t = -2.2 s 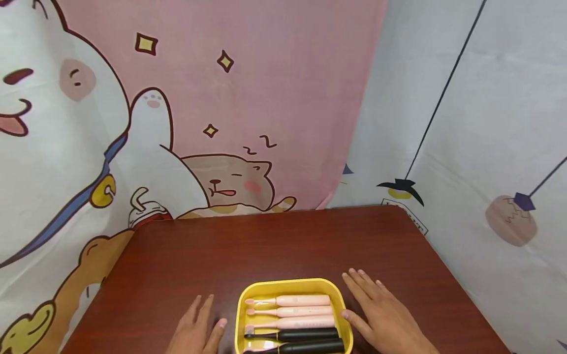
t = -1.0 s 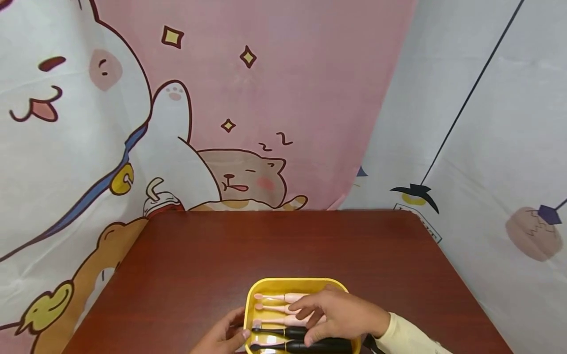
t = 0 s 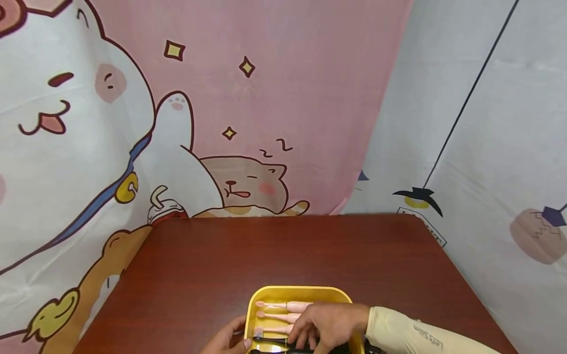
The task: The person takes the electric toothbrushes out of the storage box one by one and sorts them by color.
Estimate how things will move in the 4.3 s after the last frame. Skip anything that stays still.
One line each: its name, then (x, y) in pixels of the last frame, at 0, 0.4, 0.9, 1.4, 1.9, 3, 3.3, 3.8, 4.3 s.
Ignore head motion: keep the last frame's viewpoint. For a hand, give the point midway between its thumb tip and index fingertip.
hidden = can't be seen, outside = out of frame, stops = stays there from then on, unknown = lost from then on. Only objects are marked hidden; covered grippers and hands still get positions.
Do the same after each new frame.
black electric toothbrush: (299, 352) (300, 352) (299, 328) (275, 269) (258, 244) (251, 249) stops
right hand: (307, 353) outside (303, 325) (277, 263) (262, 243) (256, 250) (260, 246) (272, 241) (273, 272)

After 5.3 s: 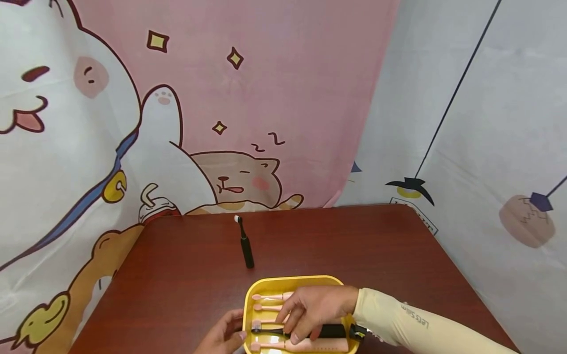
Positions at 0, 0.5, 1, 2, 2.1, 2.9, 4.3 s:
pink electric toothbrush: (303, 345) (303, 345) (303, 345) (303, 346) (303, 346) (310, 339) (318, 310)
right hand: (291, 330) (289, 331) (284, 335) (278, 349) (280, 348) (301, 344) (322, 310)

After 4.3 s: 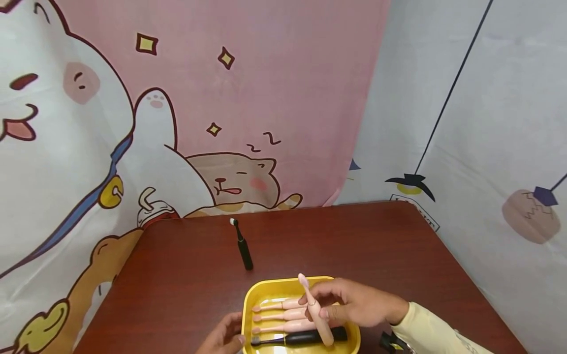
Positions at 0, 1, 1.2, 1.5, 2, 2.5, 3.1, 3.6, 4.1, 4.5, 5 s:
pink electric toothbrush: (316, 312) (321, 237) (333, 227) (345, 220) (360, 205) stops
right hand: (320, 313) (324, 229) (336, 221) (349, 213) (365, 197) (368, 197) (368, 200) (370, 205) (370, 220) (346, 233) (311, 259)

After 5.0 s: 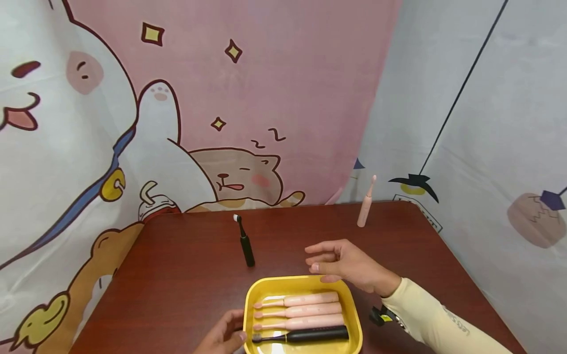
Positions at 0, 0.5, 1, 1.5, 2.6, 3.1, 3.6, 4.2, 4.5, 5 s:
black electric toothbrush: (303, 335) (303, 335) (303, 335) (303, 339) (308, 345) (315, 345) (316, 333) (326, 316) (330, 300) (337, 256)
right hand: (316, 259) (293, 291) (291, 313) (290, 320) (289, 341) (294, 350) (310, 336) (325, 312) (330, 292) (341, 246)

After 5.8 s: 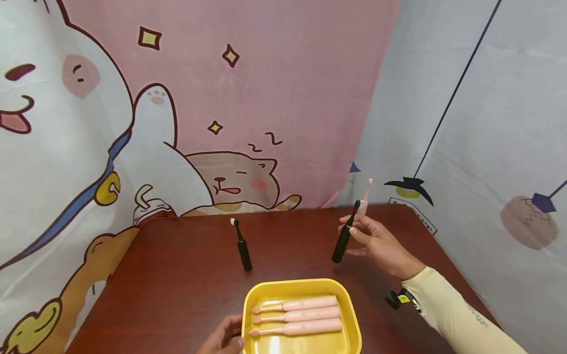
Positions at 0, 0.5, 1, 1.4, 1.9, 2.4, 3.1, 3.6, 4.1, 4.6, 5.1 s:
black electric toothbrush: (346, 235) (304, 239) (275, 246) (266, 247) (255, 246) stops
pink electric toothbrush: (299, 327) (299, 327) (299, 327) (299, 327) (299, 327) (299, 327) (299, 327) (299, 327) (299, 327) (299, 336) (301, 350)
right hand: (352, 227) (308, 231) (277, 236) (267, 237) (254, 236) (254, 238) (262, 239) (268, 265) (292, 312) (288, 321) (281, 340)

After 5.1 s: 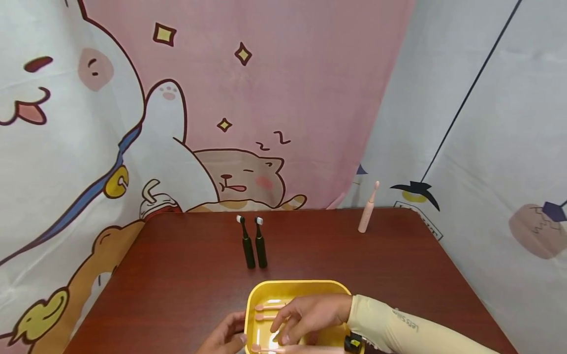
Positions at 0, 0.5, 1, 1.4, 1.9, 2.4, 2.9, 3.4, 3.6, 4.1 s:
pink electric toothbrush: (303, 350) (305, 351) (312, 345) (322, 324) (334, 311) (346, 265) (374, 230) (385, 223) (382, 222) (374, 223)
right hand: (285, 338) outside (298, 352) (312, 319) (331, 289) (354, 242) (385, 214) (396, 208) (393, 207) (384, 207)

